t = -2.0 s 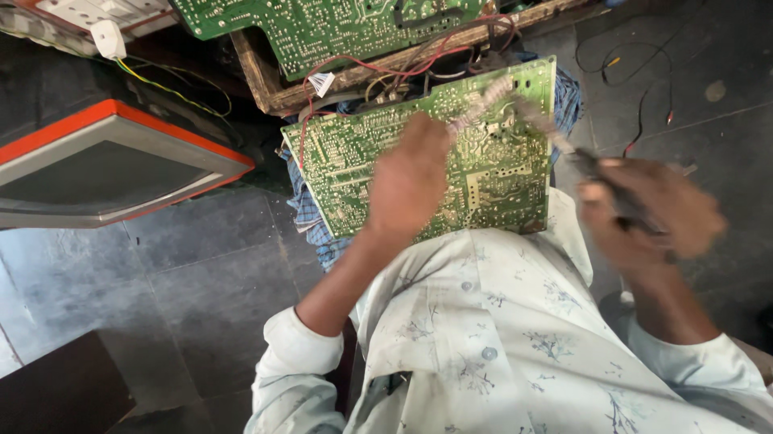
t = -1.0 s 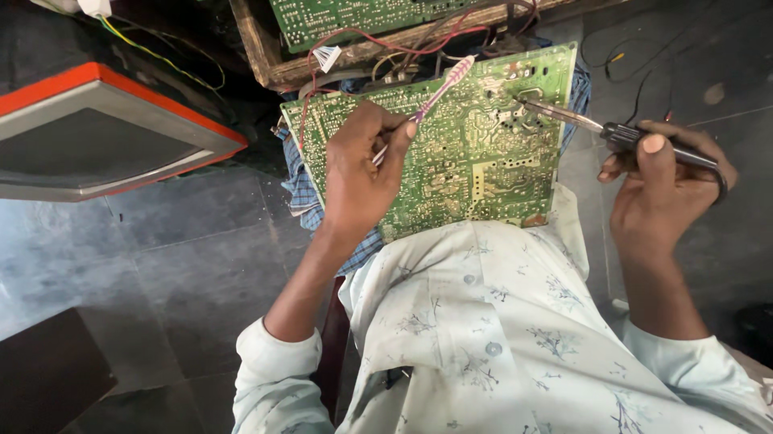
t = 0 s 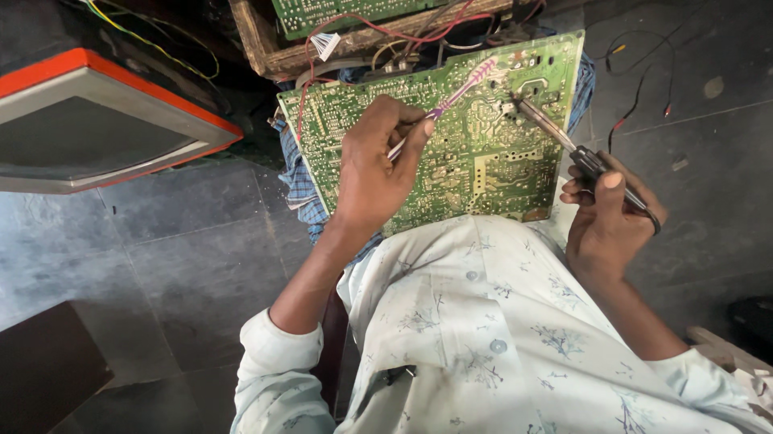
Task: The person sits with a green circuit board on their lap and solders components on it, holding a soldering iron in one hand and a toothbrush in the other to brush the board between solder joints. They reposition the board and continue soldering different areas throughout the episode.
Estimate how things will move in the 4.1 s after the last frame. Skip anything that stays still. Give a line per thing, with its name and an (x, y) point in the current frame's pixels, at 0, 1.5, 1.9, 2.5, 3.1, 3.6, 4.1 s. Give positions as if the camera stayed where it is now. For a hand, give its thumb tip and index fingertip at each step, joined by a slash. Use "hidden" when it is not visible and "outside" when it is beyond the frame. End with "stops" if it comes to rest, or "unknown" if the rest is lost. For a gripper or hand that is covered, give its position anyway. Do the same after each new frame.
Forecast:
purple and white toothbrush: (440, 110) (453, 114) stops
black-handled soldering iron: (585, 159) (562, 174) (550, 181) (549, 180) (563, 175) (583, 159) (579, 166)
right hand: (614, 174)/(605, 154) (563, 195)/(582, 180) (546, 201)/(559, 189) (545, 199)/(559, 187) (564, 195)/(585, 181) (605, 174)/(604, 156) (600, 178)/(598, 164)

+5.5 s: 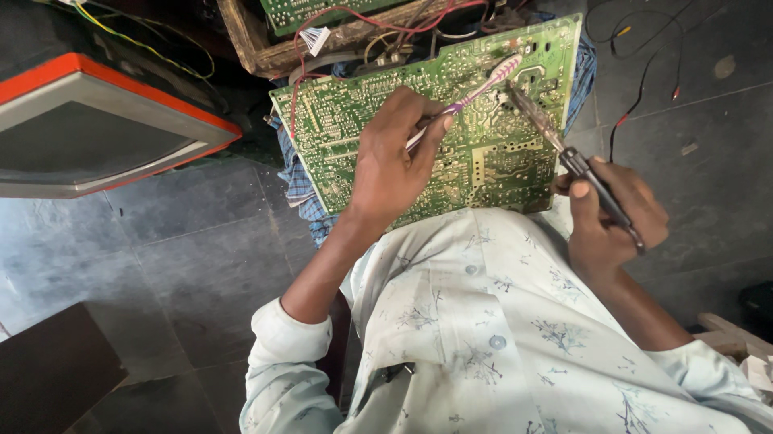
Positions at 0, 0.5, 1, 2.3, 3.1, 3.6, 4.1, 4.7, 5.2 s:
purple and white toothbrush: (460, 105) (460, 105) (467, 94) (466, 98) (449, 103) (422, 90) (430, 105) (425, 113) (425, 104)
black-handled soldering iron: (572, 160) (583, 147) (583, 148) (582, 149) (697, 89) hidden hidden (713, 125) (655, 170)
left hand: (447, 118)/(437, 113) (444, 117)/(437, 114) (450, 107)/(444, 105) (452, 112)/(442, 108) (436, 118)/(428, 122) (411, 102)/(409, 110) (417, 110)/(418, 122) (410, 114)/(411, 125) (411, 109)/(420, 112)
right hand: (580, 179)/(594, 160) (608, 162)/(606, 141) (610, 162)/(606, 142) (605, 163)/(602, 143) (734, 107)/(722, 90) outside outside (725, 155)/(708, 148) (698, 185)/(679, 179)

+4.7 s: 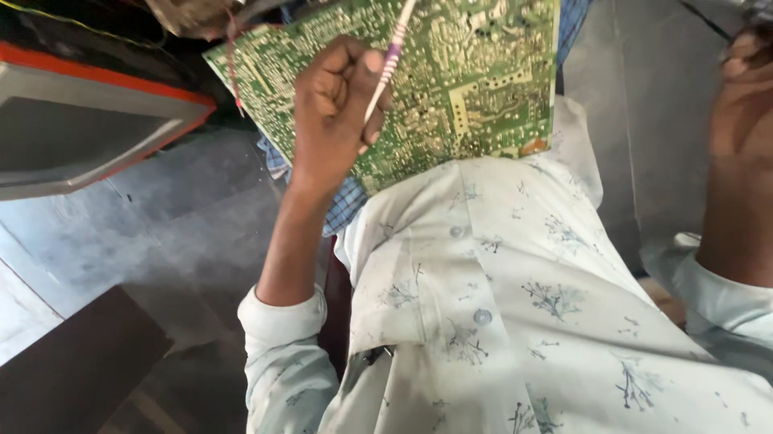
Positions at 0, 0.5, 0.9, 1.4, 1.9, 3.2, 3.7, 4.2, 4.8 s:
purple and white toothbrush: (393, 55) (389, 45) (386, 43) (384, 42) (386, 42) (550, 165) (539, 176) (540, 186) (536, 165)
black-handled soldering iron: (755, 18) (680, 85) (623, 136) (617, 137) (617, 137) hidden hidden hidden hidden
left hand: (375, 59)/(380, 72) (373, 52)/(386, 54) (374, 52)/(387, 53) (372, 52)/(385, 54) (371, 51)/(387, 54) (523, 164)/(530, 149) (498, 171)/(532, 153) (506, 173)/(519, 164) (484, 157)/(535, 139)
right hand: (767, 56)/(747, 49) (731, 96)/(708, 92) (644, 134)/(642, 131) (637, 131)/(634, 134) (636, 131)/(634, 135) (711, 140)/(675, 151) (710, 145)/(677, 152) (718, 134)/(684, 139) (720, 150)/(689, 152)

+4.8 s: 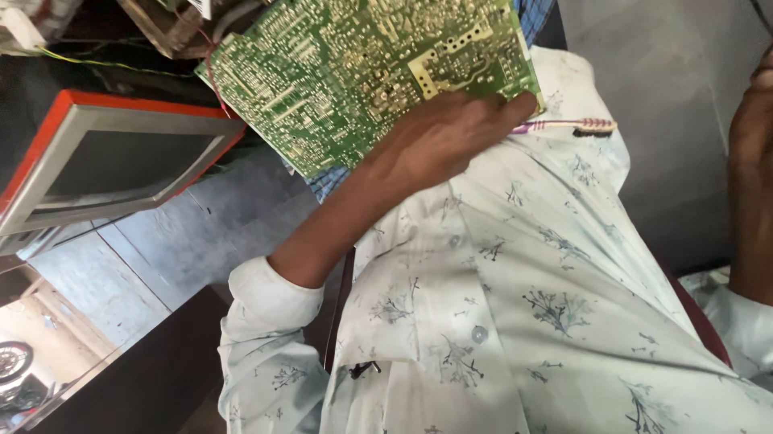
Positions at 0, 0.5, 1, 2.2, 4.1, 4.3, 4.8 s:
purple and white toothbrush: (529, 127) (507, 91) (479, 76) outside (281, 60) (323, 37) (355, 32)
black-handled soldering iron: hidden hidden hidden outside hidden (570, 4) (523, 48)
left hand: (473, 126)/(523, 98) (469, 109)/(492, 80) (463, 94)/(473, 59) outside (267, 62)/(313, 107) (324, 63)/(355, 69) (354, 59)/(353, 23)
right hand: outside/(760, 88) outside/(761, 85) outside/(767, 73) outside outside (580, 19)/outside (530, 69)/(543, 41)

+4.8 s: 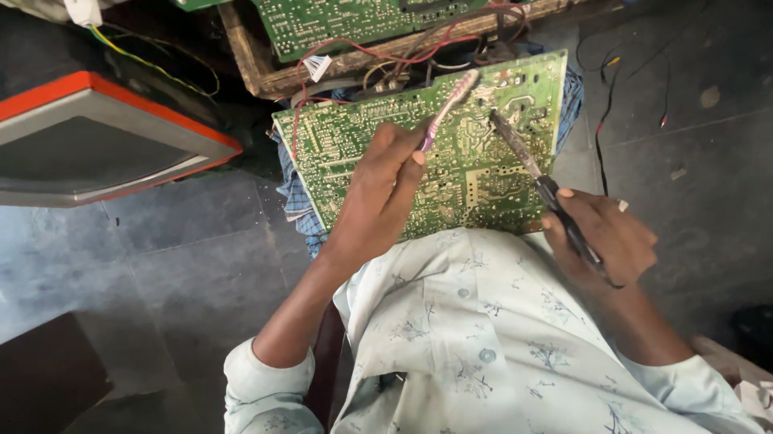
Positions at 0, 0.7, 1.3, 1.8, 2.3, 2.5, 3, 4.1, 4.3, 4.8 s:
purple and white toothbrush: (430, 136) (447, 135) (455, 133) (456, 118) (434, 145) (446, 133) (408, 126) (422, 153) (414, 152) (438, 129)
black-handled soldering iron: (547, 189) (538, 192) (537, 192) (536, 190) (583, 207) (623, 193) (550, 191) (583, 190) (568, 188) (549, 185)
left hand: (424, 156)/(429, 128) (437, 151)/(436, 134) (445, 145)/(441, 133) (445, 128)/(440, 124) (426, 150)/(423, 145) (433, 148)/(430, 142) (400, 136)/(385, 139) (413, 168)/(412, 160) (401, 159)/(393, 155) (428, 139)/(419, 138)
right hand: (548, 205)/(565, 191) (536, 209)/(554, 197) (532, 211)/(550, 195) (532, 211)/(553, 194) (578, 230)/(588, 205) (619, 221)/(634, 199) (553, 213)/(571, 195) (577, 207)/(596, 188) (568, 207)/(587, 192) (550, 204)/(566, 187)

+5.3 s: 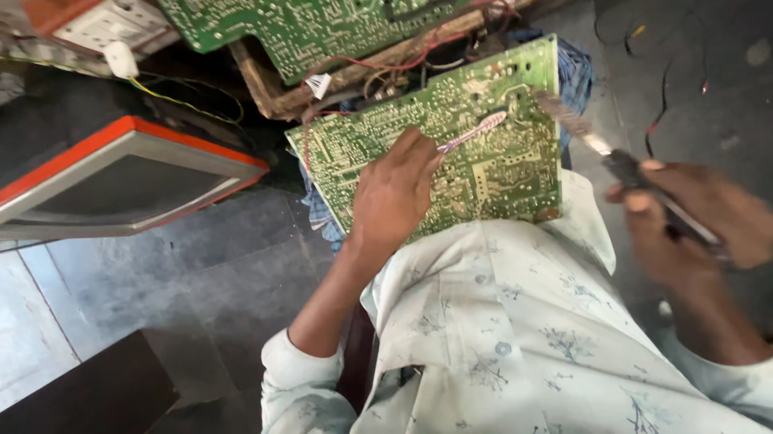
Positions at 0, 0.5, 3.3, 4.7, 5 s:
purple and white toothbrush: (446, 147) (405, 134) hidden (443, 112) (443, 113)
black-handled soldering iron: (622, 166) (611, 129) (624, 116) (567, 157) (553, 168)
left hand: (434, 149)/(430, 146) (400, 151)/(394, 151) outside/(294, 396) (434, 124)/(433, 107) (432, 124)/(433, 107)
right hand: (624, 183)/(636, 165) (644, 130)/(632, 126) (668, 126)/(637, 133) (575, 169)/(592, 147) (554, 189)/(570, 168)

